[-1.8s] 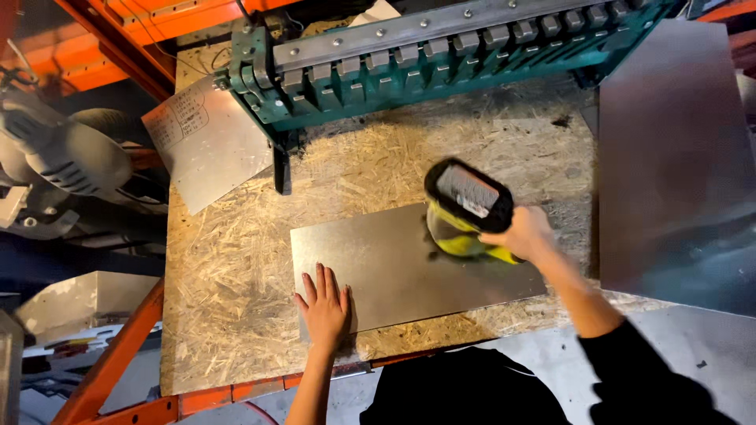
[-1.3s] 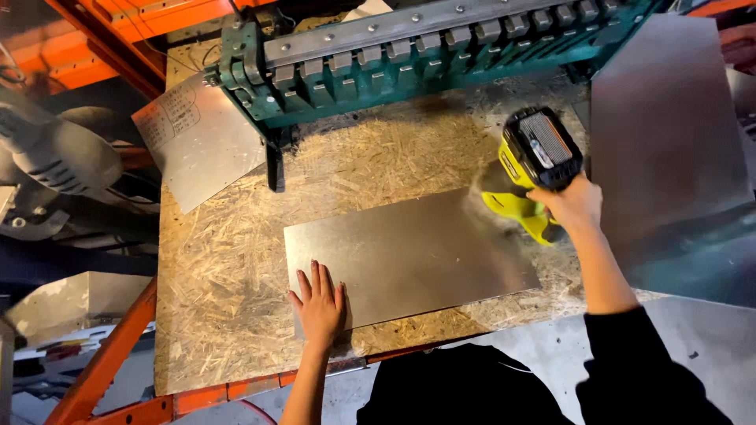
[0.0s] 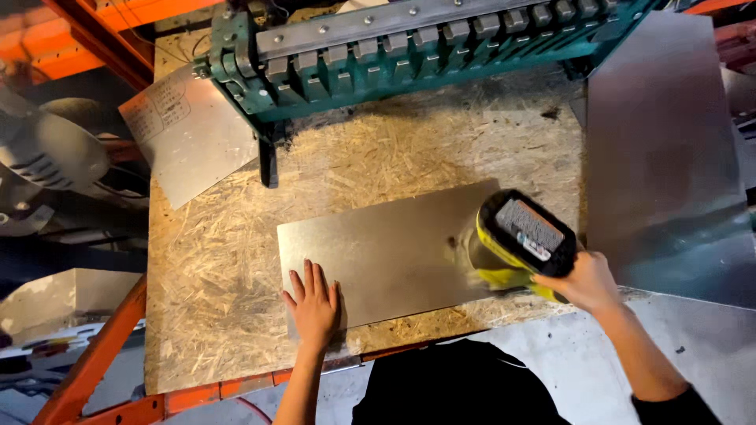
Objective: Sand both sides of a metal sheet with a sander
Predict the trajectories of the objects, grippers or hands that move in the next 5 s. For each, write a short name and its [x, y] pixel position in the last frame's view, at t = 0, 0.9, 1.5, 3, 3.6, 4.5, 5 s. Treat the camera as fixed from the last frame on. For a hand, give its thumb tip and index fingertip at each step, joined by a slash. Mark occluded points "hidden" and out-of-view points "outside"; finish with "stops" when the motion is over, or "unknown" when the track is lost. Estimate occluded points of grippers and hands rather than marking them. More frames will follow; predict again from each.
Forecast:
yellow-green cordless sander: [517, 246] [511, 242] [493, 239] [414, 242] [456, 243] [490, 230] [510, 205]
right hand: [537, 275]/[554, 262] [518, 272]/[549, 276] [501, 271]/[529, 266] [427, 270]/[451, 244] [469, 273]/[489, 273] [499, 258]/[522, 239] [516, 233]/[541, 238]

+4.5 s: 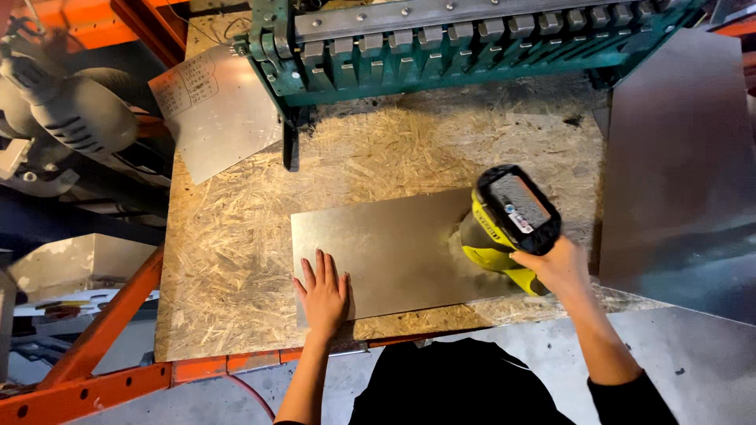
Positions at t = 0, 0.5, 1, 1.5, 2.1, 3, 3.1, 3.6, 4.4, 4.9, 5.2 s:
yellow-green cordless sander: [508, 227] [530, 204] [489, 215] [432, 245] [386, 234] [356, 210] [357, 209] [363, 208] [378, 208] stops
left hand: [347, 278]/[329, 256] [345, 279]/[327, 257] [345, 281]/[327, 259] [343, 281]/[324, 259] [344, 282]/[324, 260] [332, 285]/[314, 263] [333, 285]/[316, 264] [332, 285]/[315, 264] [333, 284]/[316, 263] [332, 281]/[318, 260] [379, 259]/[379, 244]
right hand: [516, 254]/[539, 239] [535, 231]/[558, 238] [494, 240]/[522, 236] [478, 257]/[479, 241] [408, 257]/[427, 235] [375, 238]/[372, 206] [378, 232]/[373, 205] [391, 234]/[384, 205] [402, 240]/[396, 205] [456, 245]/[460, 229] [495, 251]/[506, 230]

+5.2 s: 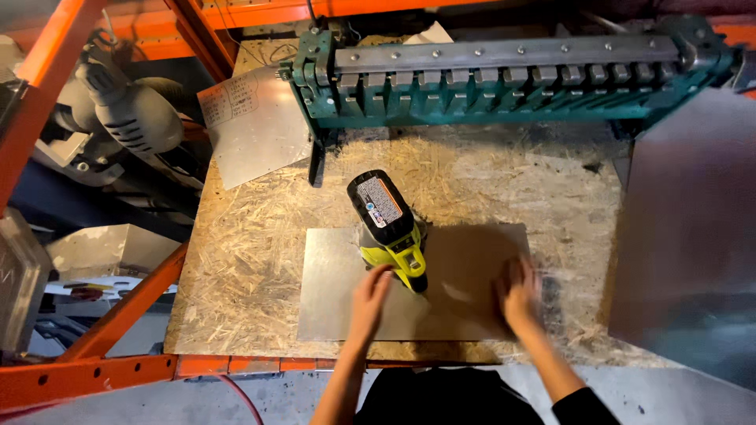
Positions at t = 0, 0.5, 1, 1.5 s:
yellow-green cordless sander: [387, 229] [384, 231] [361, 238] [214, 241]
left hand: [384, 276]/[386, 262] [408, 245]/[410, 236] [341, 251]/[341, 254] [195, 266]/[199, 259]
right hand: [501, 283]/[513, 263] [487, 281]/[499, 263] [486, 281]/[498, 258] [486, 277]/[495, 258]

